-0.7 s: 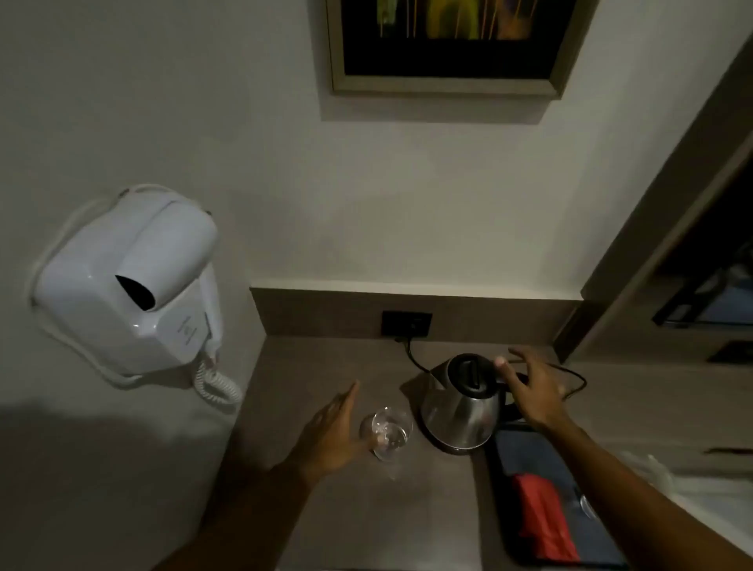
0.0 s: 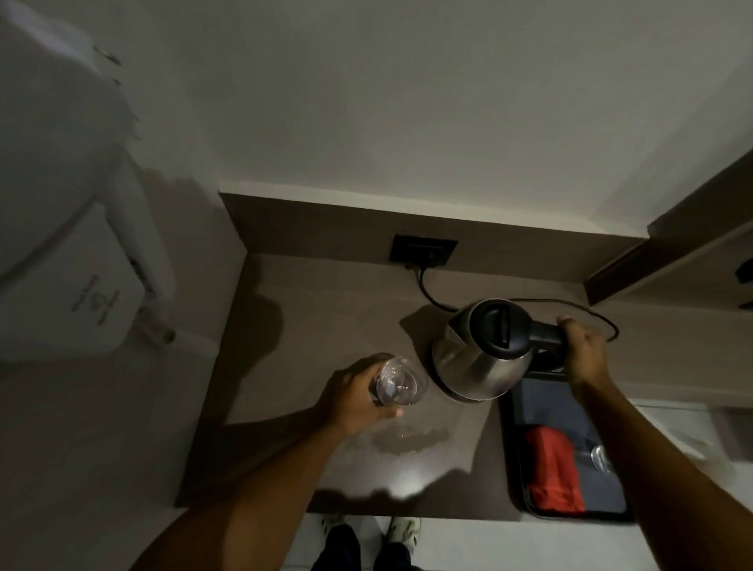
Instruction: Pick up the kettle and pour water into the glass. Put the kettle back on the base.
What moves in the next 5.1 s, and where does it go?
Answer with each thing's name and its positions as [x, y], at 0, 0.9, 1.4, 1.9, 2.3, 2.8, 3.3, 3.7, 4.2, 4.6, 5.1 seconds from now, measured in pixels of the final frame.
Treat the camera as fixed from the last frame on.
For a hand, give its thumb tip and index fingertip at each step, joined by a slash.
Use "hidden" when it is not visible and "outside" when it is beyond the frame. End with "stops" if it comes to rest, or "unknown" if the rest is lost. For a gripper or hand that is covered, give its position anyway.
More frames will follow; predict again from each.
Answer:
stainless steel electric kettle: [486, 351] [481, 366] [488, 366] [500, 369] [506, 369] [500, 368] [483, 375] [483, 357] [484, 355] [487, 353] [488, 348]
right hand: [560, 317]/[547, 342] [480, 307]/[512, 338] [478, 302]/[517, 327] [480, 301]/[526, 325] [481, 295]/[530, 320] [478, 295]/[526, 321] [512, 315]/[527, 351] [561, 321]/[556, 347] [567, 327]/[552, 344] [574, 317]/[556, 337] [517, 441]/[541, 421]

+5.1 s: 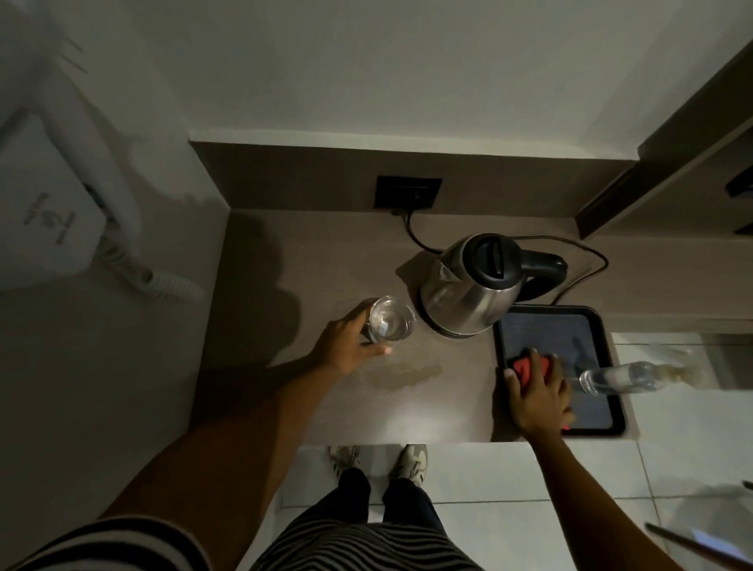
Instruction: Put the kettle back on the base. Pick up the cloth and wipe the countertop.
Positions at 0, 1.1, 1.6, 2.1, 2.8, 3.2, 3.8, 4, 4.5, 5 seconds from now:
red cloth: [539, 386] [348, 379] [448, 366] [402, 386] [427, 374] [323, 401] [385, 375] [316, 394] [432, 370] [321, 437]
left hand: [391, 353]/[379, 301] [297, 368]/[299, 338] [297, 367]/[298, 335] [296, 368]/[296, 337] [302, 369]/[297, 338] stops
right hand: [507, 370]/[531, 351] [326, 395]/[358, 369] [436, 383]/[459, 360] [408, 399]/[397, 382] [426, 383]/[432, 359] [308, 424]/[322, 389] [370, 392]/[394, 367] [300, 416]/[314, 384] [418, 387]/[439, 363] [319, 448]/[320, 422]

